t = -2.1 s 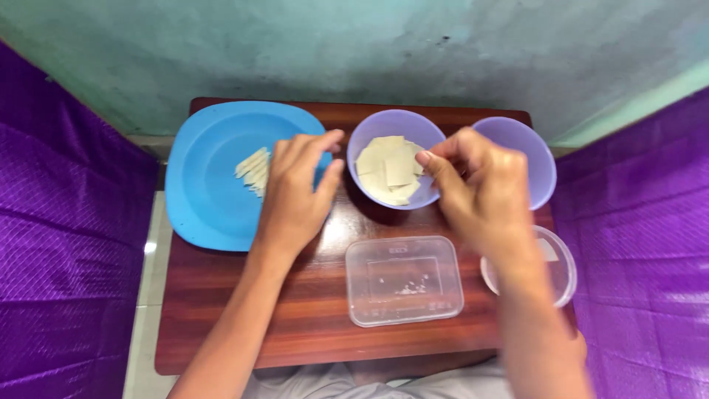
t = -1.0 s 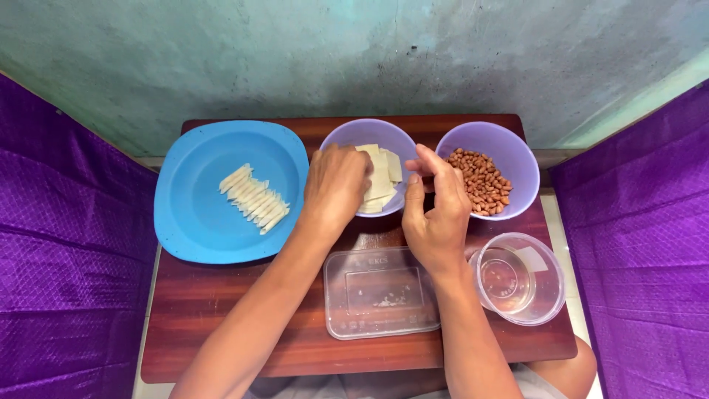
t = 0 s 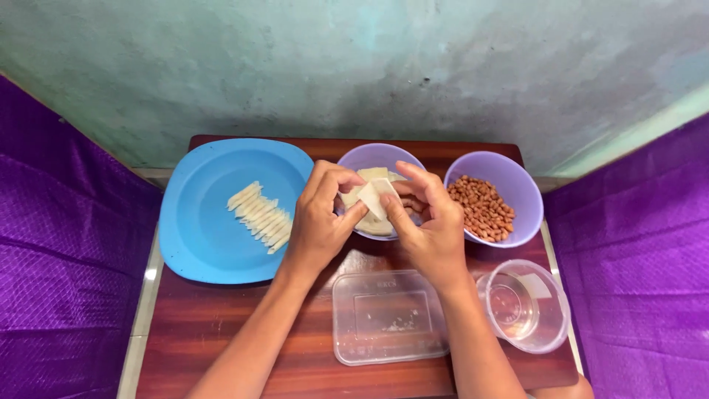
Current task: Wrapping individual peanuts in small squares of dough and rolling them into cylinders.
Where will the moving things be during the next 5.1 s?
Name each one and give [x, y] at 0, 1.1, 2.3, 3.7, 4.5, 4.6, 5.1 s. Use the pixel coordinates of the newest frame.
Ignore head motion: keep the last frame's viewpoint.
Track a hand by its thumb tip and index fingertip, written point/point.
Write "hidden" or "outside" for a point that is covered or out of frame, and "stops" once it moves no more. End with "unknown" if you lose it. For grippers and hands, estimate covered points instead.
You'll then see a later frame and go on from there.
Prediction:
pale dough square: [371, 201] [354, 200] [391, 289] [392, 301] [393, 314] stops
pale dough square: [384, 190] [405, 183] [401, 188] stops
left hand: [370, 197]/[362, 183] [363, 207]/[353, 207] [383, 292]/[395, 284] [393, 319]/[395, 297] [480, 235]/[489, 232] [476, 235]/[486, 229] [441, 233]/[441, 220]
right hand: [387, 200]/[400, 162] [408, 186]/[427, 154] [409, 285]/[426, 243] [429, 327]/[436, 299] [507, 206]/[495, 195] [505, 206]/[494, 197] [495, 198]/[489, 187]

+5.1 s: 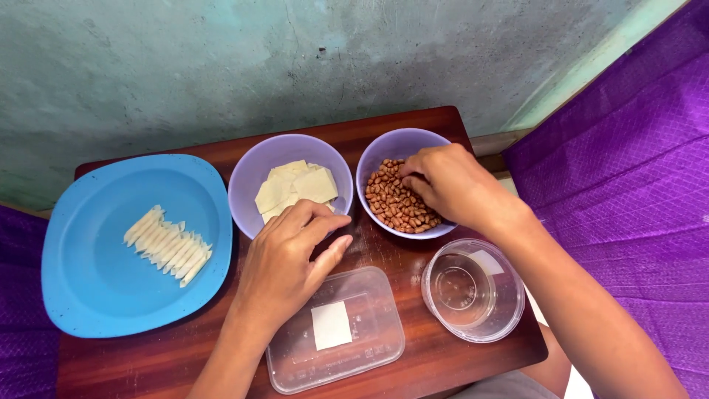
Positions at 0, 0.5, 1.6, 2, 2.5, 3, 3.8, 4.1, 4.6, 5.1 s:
reddish-brown peanut: hidden hidden hidden [339, 358] [339, 359] [323, 358] [322, 353] [323, 350] hidden hidden
left hand: [344, 240]/[343, 224] [340, 238]/[344, 227] [327, 250]/[329, 240] [315, 339]/[325, 324] [327, 350]/[326, 340] [319, 349]/[320, 346] [324, 362]/[320, 350] stops
right hand: [414, 183]/[406, 171] [420, 181]/[406, 168] [397, 216]/[393, 215] [355, 369]/[341, 363] [342, 353]/[334, 354] [330, 357]/[325, 358] [330, 351]/[323, 350] [331, 350]/[327, 346] [331, 349]/[324, 348] [332, 354]/[324, 355]

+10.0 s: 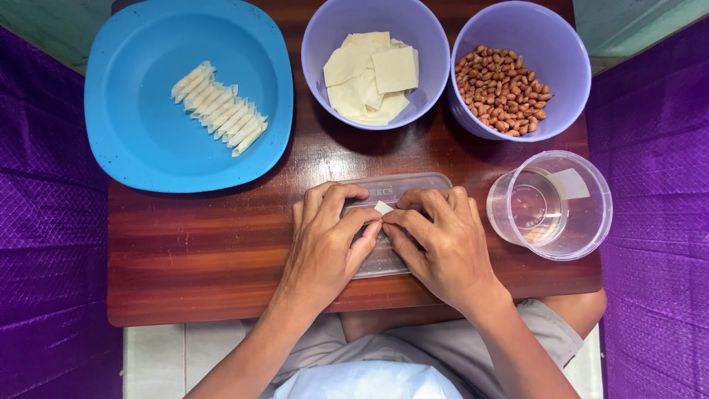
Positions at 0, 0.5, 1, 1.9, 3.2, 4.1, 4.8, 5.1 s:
pale dough square: [383, 209] [382, 210] [380, 210] [385, 220] [478, 251] [499, 231] [497, 234] [508, 241]
left hand: [380, 226]/[378, 220] [378, 228]/[376, 223] [378, 226]/[374, 222] [385, 254]/[392, 236] [476, 260]/[474, 264] [500, 234]/[497, 243] [498, 237]/[497, 246] [502, 251]/[502, 258]
right hand: [386, 224]/[388, 222] [388, 223]/[388, 221] [391, 221]/[384, 221] [394, 232]/[397, 219] [574, 246]/[576, 226] [597, 209]/[551, 220] [585, 264]/[555, 250] [562, 288]/[541, 246]

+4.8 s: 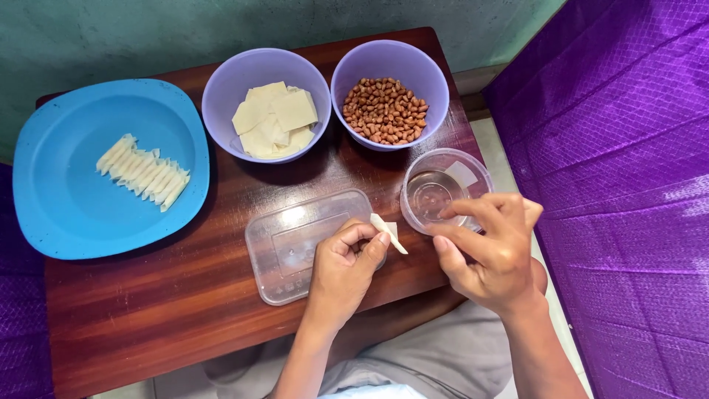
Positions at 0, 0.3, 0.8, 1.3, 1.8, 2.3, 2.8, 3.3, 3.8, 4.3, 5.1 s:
pale dough square: [389, 234] [396, 238] [396, 241] [389, 241] [364, 236] [303, 231] [149, 236] [66, 146] [85, 149] [84, 146] [93, 150]
left hand: [389, 236]/[393, 245] [392, 247]/[395, 253] [392, 250]/[395, 253] [385, 252]/[386, 255] [361, 246]/[364, 246] [307, 246]/[302, 242] [135, 259]/[115, 242] [53, 160]/[40, 136] [69, 158]/[72, 150] [59, 155]/[70, 154] [46, 152]/[66, 149]
right hand: [436, 239]/[424, 235] [421, 263]/[405, 233] [417, 261]/[399, 230] [412, 248]/[391, 218] [376, 247]/[371, 207] [309, 256]/[302, 196] [119, 243]/[90, 175] [54, 138]/outside [52, 140]/outside [50, 129]/outside [48, 123]/outside

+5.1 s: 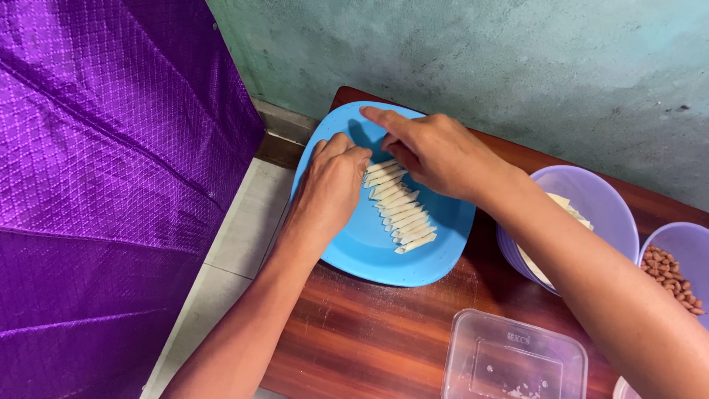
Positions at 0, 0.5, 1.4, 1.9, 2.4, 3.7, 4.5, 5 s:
pale dough square: [580, 222] [574, 228] [561, 239] [584, 237] [590, 252] [612, 256] [609, 261] [610, 264]
left hand: [362, 159]/[368, 159] [458, 207]/[469, 182] [559, 244]/[559, 237] [598, 245]/[594, 229] [605, 256]/[617, 214] [644, 273]/[656, 258] [633, 264]/[644, 261] [630, 265]/[638, 266]
right hand: [401, 150]/[366, 111] [605, 236]/[594, 223] outside outside [617, 268]/[672, 226] [634, 277]/[687, 251] [641, 278]/[691, 255] [634, 280]/[684, 256]

